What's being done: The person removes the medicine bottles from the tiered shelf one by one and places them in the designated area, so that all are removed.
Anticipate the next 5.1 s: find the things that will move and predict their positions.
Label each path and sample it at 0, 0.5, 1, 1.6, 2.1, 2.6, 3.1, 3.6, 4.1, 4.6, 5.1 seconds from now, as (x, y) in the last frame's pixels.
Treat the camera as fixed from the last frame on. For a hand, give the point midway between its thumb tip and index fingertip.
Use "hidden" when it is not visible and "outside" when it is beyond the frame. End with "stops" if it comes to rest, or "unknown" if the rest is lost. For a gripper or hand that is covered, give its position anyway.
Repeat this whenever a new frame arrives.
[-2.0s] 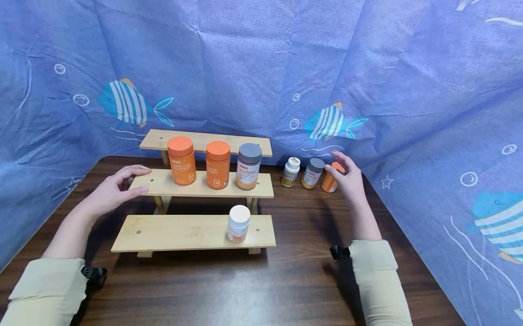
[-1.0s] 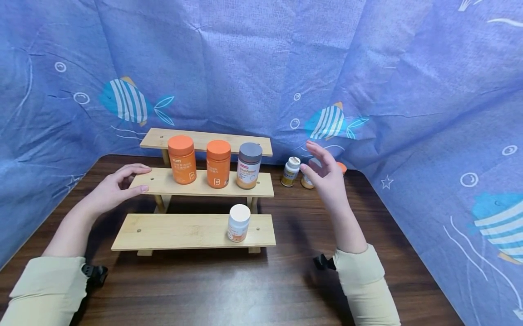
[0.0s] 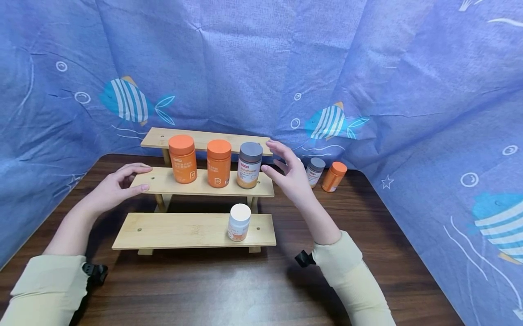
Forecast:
gray-capped supplement bottle: (249, 166) (249, 166) (249, 165) (251, 165) (264, 161) (281, 161) (294, 164) (299, 169) (299, 175) (298, 182) (294, 186)
right hand: (265, 154) (254, 151) (248, 151) (250, 150) (266, 147) (283, 146) (297, 150) (302, 157) (302, 164) (300, 171) (297, 175)

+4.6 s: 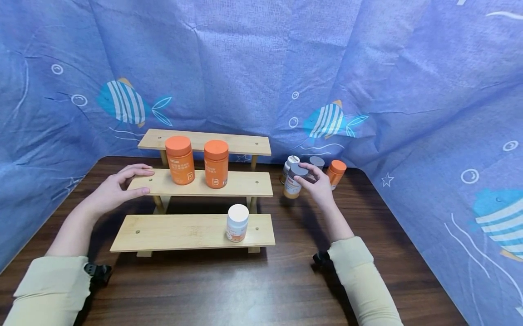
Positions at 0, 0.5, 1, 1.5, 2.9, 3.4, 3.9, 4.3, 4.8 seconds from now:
right hand: (299, 171) (295, 175) (296, 175) (296, 173) (290, 157) (273, 148) (254, 148) (239, 148) (223, 146)

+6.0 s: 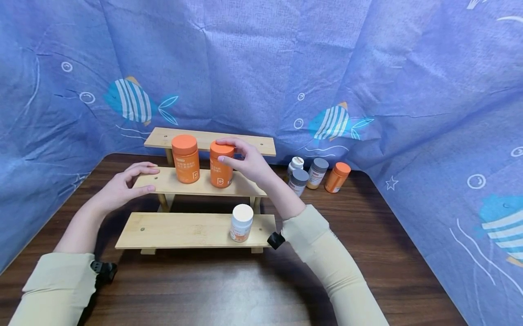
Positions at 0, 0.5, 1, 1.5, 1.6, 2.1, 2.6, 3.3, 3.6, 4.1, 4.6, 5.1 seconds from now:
orange supplement bottle: (221, 164) (224, 164) (231, 164) (241, 165) (242, 165) (253, 165) (268, 165) (289, 166) (298, 166) (312, 169) (322, 176) (325, 181)
right hand: (217, 149) (219, 149) (227, 149) (237, 149) (239, 149) (251, 149) (269, 149) (292, 152) (302, 153) (319, 157) (328, 164) (331, 171)

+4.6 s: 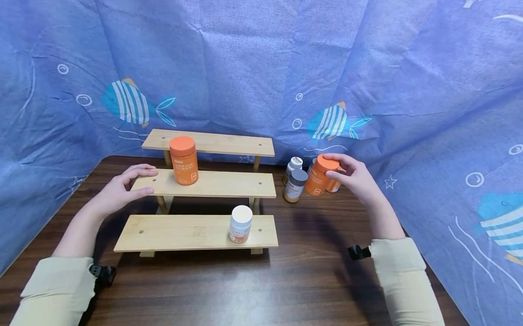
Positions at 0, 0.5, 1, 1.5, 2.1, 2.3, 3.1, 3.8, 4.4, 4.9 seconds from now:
orange supplement bottle: (321, 176) (321, 181) (322, 185) (319, 187) (320, 190) (320, 190) (319, 195) stops
right hand: (326, 164) (329, 171) (327, 175) (323, 177) (323, 179) (323, 179) (326, 172) (323, 161) (313, 150) (295, 144)

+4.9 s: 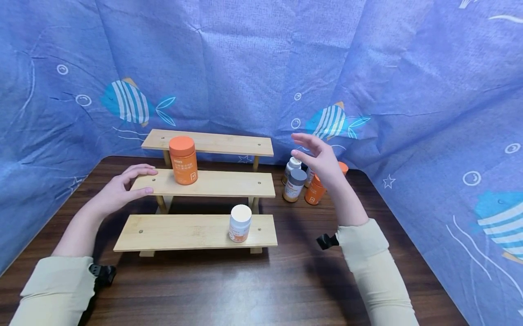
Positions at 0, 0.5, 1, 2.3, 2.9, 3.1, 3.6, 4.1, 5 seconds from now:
large orange supplement bottle: (184, 160) (184, 160) (184, 160) (184, 160) (184, 160) (184, 161) (184, 161) (184, 161) (203, 162)
right hand: (294, 143) (272, 140) (252, 135) (192, 140) (180, 144) (178, 148) (177, 149) (178, 148) (197, 149)

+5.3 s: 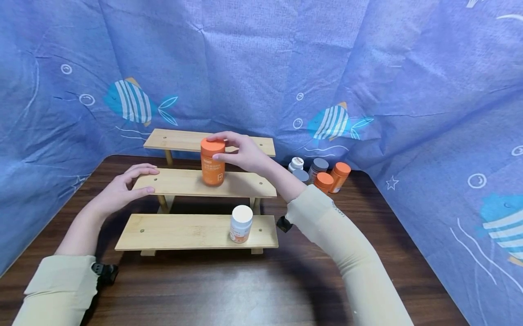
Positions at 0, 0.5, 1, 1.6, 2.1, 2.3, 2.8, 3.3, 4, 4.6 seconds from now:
large orange supplement bottle: (213, 161) (226, 162) (244, 160) (265, 161) (285, 158) (297, 156) (319, 159) (336, 164) (349, 174) (350, 184)
right hand: (208, 148) (223, 148) (243, 146) (266, 147) (290, 143) (302, 142) (327, 146) (344, 151) (358, 162) (359, 175)

